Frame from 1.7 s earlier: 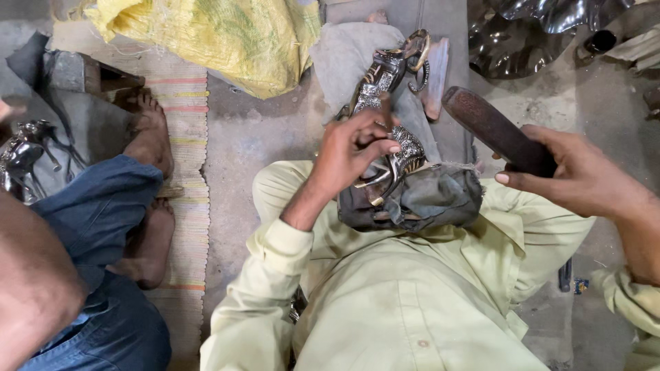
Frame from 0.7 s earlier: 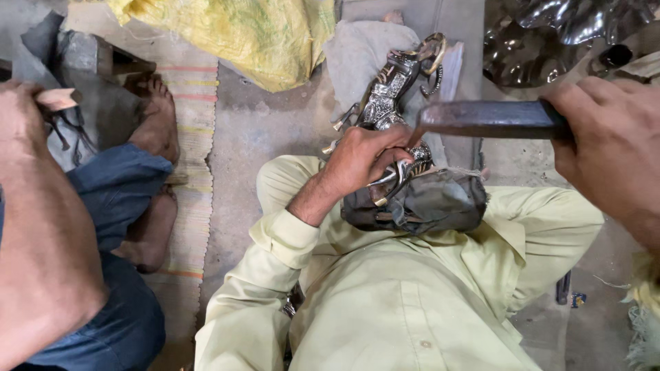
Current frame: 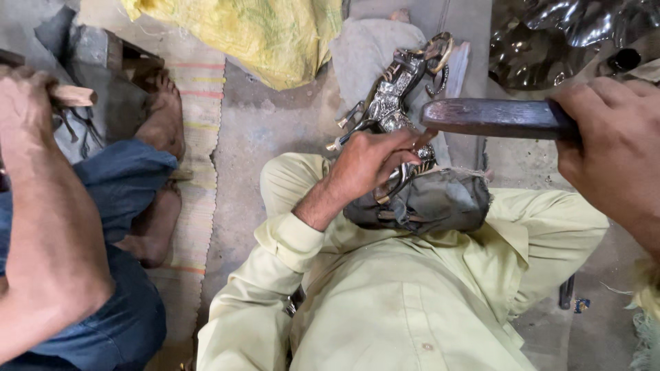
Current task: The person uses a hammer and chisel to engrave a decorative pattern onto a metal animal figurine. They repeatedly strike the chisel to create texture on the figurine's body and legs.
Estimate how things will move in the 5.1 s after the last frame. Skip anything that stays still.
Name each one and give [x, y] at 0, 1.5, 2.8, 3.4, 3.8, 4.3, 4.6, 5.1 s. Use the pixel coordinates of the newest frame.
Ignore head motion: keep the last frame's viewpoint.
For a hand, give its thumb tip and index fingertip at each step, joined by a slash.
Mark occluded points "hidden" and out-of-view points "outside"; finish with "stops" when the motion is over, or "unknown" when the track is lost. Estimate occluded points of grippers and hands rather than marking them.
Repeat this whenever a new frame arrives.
dark flat wooden mallet: [514, 118] [514, 127] [524, 142] [516, 141] [568, 94] [534, 77] [535, 108] [524, 132]
small rusty metal chisel: [422, 142] [419, 150] [427, 157] [394, 106] [418, 120] [416, 127] [421, 137] [427, 147]
left hand: [416, 157]/[413, 139] [416, 164]/[417, 142] [421, 176]/[417, 156] [401, 137]/[397, 115] [415, 147]/[411, 122] [417, 151]/[411, 129] [421, 157]/[412, 138] [425, 163]/[419, 143]
right hand: [559, 126]/[566, 103] [563, 135]/[569, 112] [565, 156]/[560, 122] [506, 181]/[515, 145] [531, 120]/[570, 92] [533, 110]/[551, 70] [549, 125]/[552, 87] [557, 139]/[560, 115]

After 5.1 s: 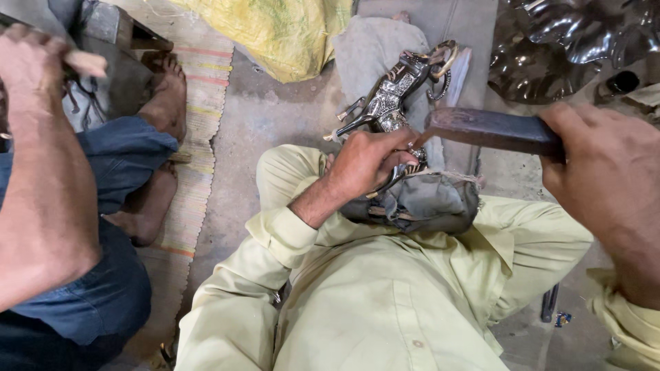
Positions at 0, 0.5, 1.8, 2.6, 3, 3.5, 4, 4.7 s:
dark flat wooden mallet: [510, 133] [512, 133] [517, 154] [570, 117] [564, 130] [552, 127] [552, 126] [539, 130]
small rusty metal chisel: [419, 142] [420, 145] [448, 125] [457, 130] [457, 131] [453, 133] [450, 133] [446, 136]
left hand: [415, 157]/[412, 138] [416, 161]/[411, 140] [444, 149]/[443, 119] [449, 150]/[446, 128] [448, 151]/[449, 125] [443, 153]/[446, 126] [438, 153]/[444, 126] [429, 153]/[435, 135]
right hand: [542, 141]/[545, 118] [544, 147]/[552, 124] [501, 190]/[509, 172] [571, 143]/[582, 110] [570, 144]/[580, 120] [571, 146]/[581, 123] [569, 143]/[586, 125] [560, 148]/[579, 132]

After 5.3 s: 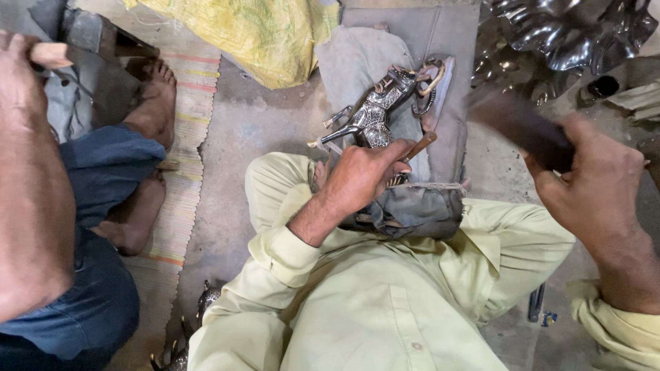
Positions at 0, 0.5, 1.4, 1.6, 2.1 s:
dark flat wooden mallet: [531, 132] [525, 134] [486, 140] [508, 139] [475, 214]
small rusty metal chisel: [415, 150] [408, 155] [379, 149] [316, 118] [326, 81]
left hand: [405, 169]/[409, 149] [400, 173]/[402, 153] [381, 165]/[381, 145] [337, 145]/[330, 121] [343, 109]/[339, 85]
right hand: [529, 158]/[554, 141] [529, 156]/[549, 136] [518, 156]/[521, 132] [486, 172]/[518, 152] [452, 219]/[455, 208]

